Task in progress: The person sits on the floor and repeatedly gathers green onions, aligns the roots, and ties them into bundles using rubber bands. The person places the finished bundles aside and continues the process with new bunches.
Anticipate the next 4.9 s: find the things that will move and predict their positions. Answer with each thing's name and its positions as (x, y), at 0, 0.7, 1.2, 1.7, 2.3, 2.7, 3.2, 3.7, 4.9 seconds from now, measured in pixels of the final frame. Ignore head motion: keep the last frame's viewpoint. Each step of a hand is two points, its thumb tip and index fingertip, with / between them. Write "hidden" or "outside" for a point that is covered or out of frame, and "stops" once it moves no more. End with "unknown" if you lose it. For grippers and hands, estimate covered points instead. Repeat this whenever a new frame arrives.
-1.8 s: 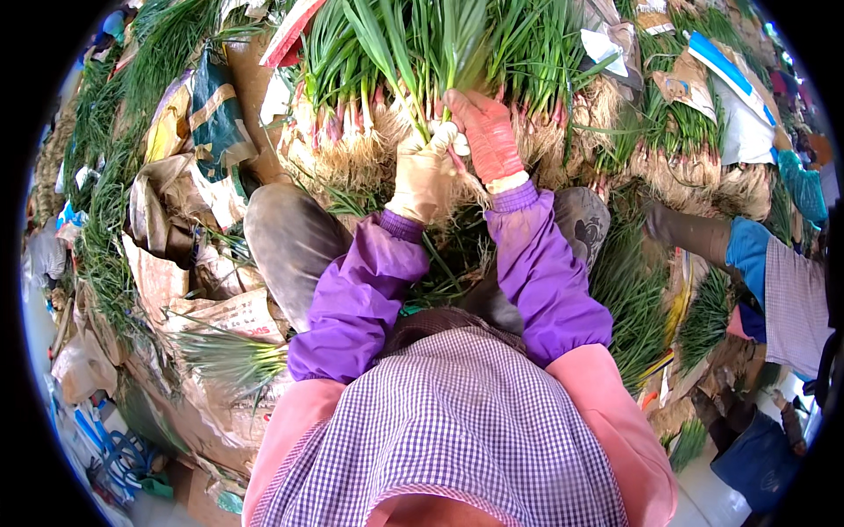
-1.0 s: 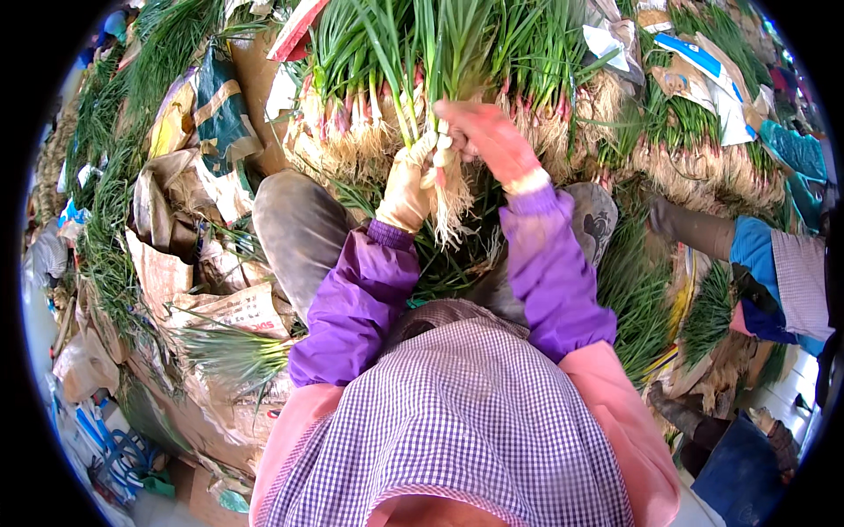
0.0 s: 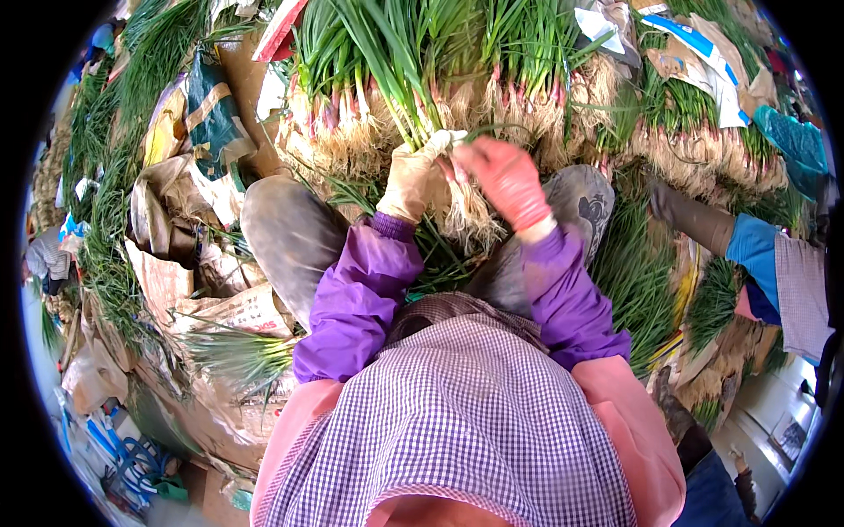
bunch of green onions: (414, 116) (438, 119) (432, 111) (357, 93) (389, 80) (417, 93) (399, 110) (375, 115) (372, 102)
left hand: (444, 136)/(452, 136) (462, 146)/(478, 149) (466, 147)/(472, 147) (390, 102)/(395, 93) (439, 83)/(451, 75) (450, 109)/(452, 113) (427, 117)/(439, 115) (396, 128)/(417, 133) (407, 110)/(430, 101)
right hand: (458, 147)/(469, 147) (469, 112)/(464, 109) (477, 81)/(462, 92) (486, 170)/(484, 156) (501, 81)/(487, 84) (459, 82)/(462, 89) (497, 112)/(489, 126) (409, 104)/(407, 107) (538, 56)/(536, 55)

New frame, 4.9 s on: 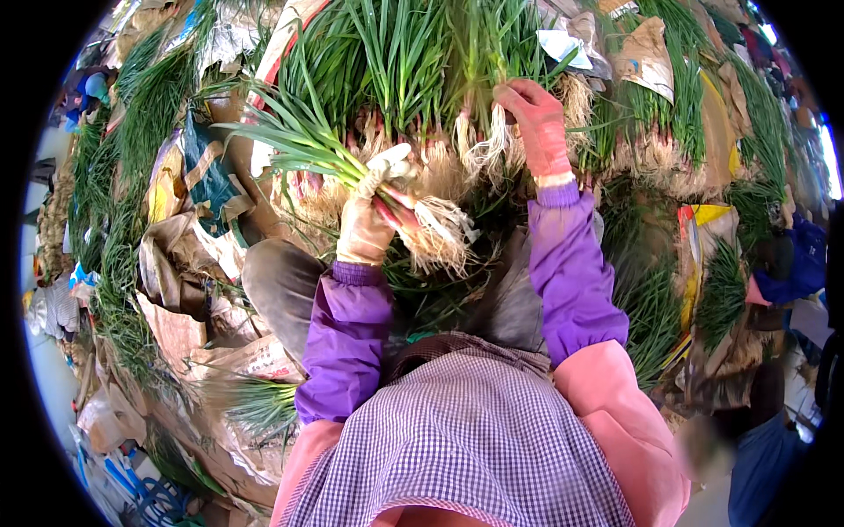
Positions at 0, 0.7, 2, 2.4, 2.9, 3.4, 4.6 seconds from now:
bunch of green onions: (348, 166) (396, 167) (358, 171) (379, 162) (387, 166) (394, 185) (387, 192)
left hand: (380, 170)/(402, 157) (440, 183)/(452, 183) (400, 176)/(414, 161) (420, 170)/(425, 160) (420, 171)/(430, 181) (414, 192)/(425, 201) (420, 196)/(427, 207)
right hand: (500, 94)/(500, 92) (428, 146)/(423, 138) (461, 208)/(462, 193) (457, 129)/(458, 132) (446, 134)/(454, 137) (437, 140)/(452, 146) (413, 172)/(424, 178)

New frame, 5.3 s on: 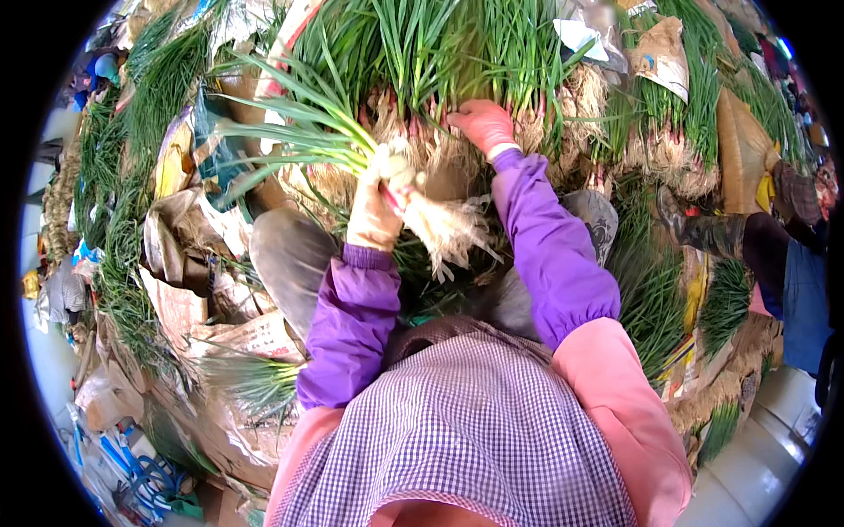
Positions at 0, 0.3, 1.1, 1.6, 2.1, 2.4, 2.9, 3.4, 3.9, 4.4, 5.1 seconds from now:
bunch of green onions: (356, 150) (370, 147) (405, 148) (291, 152) (342, 159) (409, 145) (399, 161) (408, 161) (314, 161) (351, 177) (348, 157)
left hand: (375, 151)/(392, 148) (411, 154)/(425, 150) (449, 175)/(454, 181) (289, 159)/(314, 139) (376, 163)/(397, 157) (448, 152)/(458, 149) (437, 166)/(447, 169) (434, 169)/(443, 171) (345, 153)/(364, 134) (382, 176)/(403, 175) (370, 153)/(390, 145)
right hand: (454, 111)/(463, 112) (491, 125)/(490, 119) (425, 126)/(426, 125) (481, 162)/(483, 156) (486, 103)/(482, 105) (461, 190)/(469, 189) (466, 132)/(464, 130) (465, 135)/(454, 134) (434, 186)/(450, 179) (526, 160)/(524, 153) (486, 177)/(486, 168)

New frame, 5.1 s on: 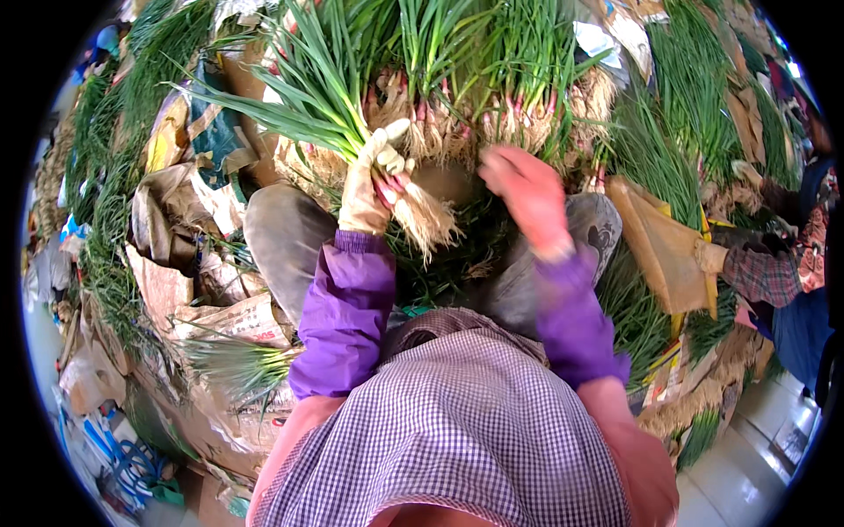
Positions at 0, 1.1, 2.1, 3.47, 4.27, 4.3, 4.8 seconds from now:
bunch of green onions: (353, 137) (389, 133) (386, 137) (369, 135) (352, 145) (349, 148) (374, 167)
left hand: (377, 134)/(397, 127) (423, 145)/(438, 150) (419, 148)/(425, 167) (393, 128)/(412, 109) (383, 137)/(399, 141) (385, 140)/(402, 143) (404, 163)/(410, 155)
right hand: (493, 167)/(493, 158) (431, 113)/(428, 113) (425, 112)/(436, 109) (408, 146)/(414, 151) (402, 147)/(407, 133) (405, 146)/(407, 136) (430, 159)/(433, 155)

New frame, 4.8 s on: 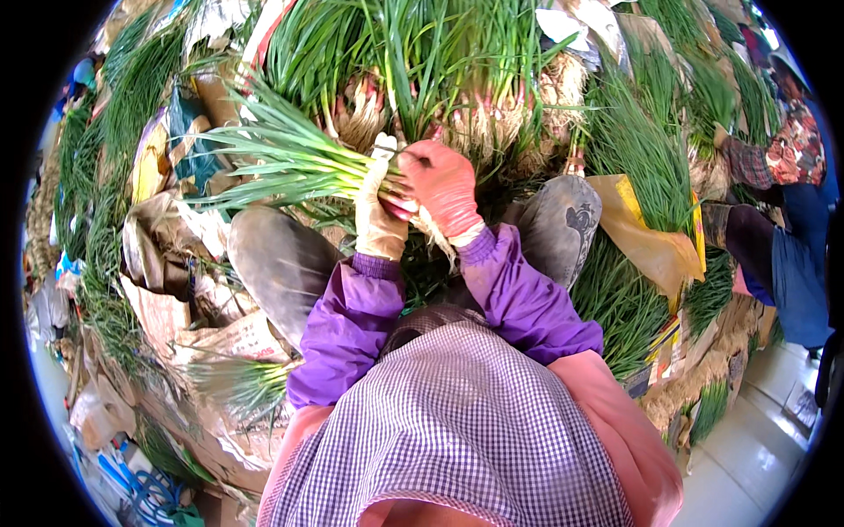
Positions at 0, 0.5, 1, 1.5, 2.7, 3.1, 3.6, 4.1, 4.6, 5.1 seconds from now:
bunch of green onions: (351, 174) (268, 179) (324, 194) (357, 189) (365, 181) (350, 188) (359, 195) (265, 178) (320, 184) (316, 205)
left hand: (379, 167)/(386, 158) (292, 157)/(302, 141) (354, 188)/(369, 173) (388, 188)/(407, 188) (394, 181)/(406, 186) (390, 192)/(395, 198) (393, 193)/(397, 194) (284, 202)/(302, 173) (345, 183)/(359, 173) (341, 205)/(362, 192)
right hand: (405, 161)/(408, 156) (423, 211)/(434, 205) (449, 148)/(434, 147) (432, 129)/(443, 140) (405, 172)/(406, 177) (380, 176)/(394, 171) (409, 159)/(400, 166) (430, 142)/(443, 142) (489, 107)/(477, 100) (471, 130)/(457, 128)

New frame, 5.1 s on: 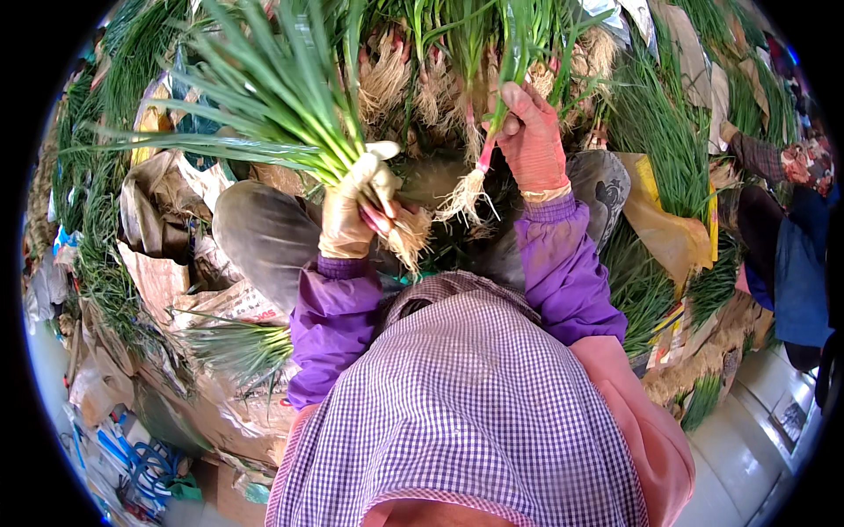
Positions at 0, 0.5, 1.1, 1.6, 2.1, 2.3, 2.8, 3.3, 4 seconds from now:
bunch of green onions: (335, 155) (371, 165) (262, 174) (330, 156) (375, 159) (372, 162) (373, 161) (337, 155) (381, 164)
left hand: (363, 155)/(386, 144) (410, 191)/(412, 165) (284, 164)/(297, 131) (362, 162)/(371, 143) (414, 163)/(422, 155) (407, 168)/(416, 163) (405, 168)/(408, 168) (363, 153)/(381, 139) (406, 165)/(415, 171)
right hand: (512, 88)/(495, 85) (424, 115)/(412, 112) (457, 159)/(467, 151) (526, 90)/(504, 82) (435, 196)/(440, 185) (428, 141)/(433, 153) (406, 138)/(413, 138) (479, 128)/(491, 121) (418, 132)/(427, 142)

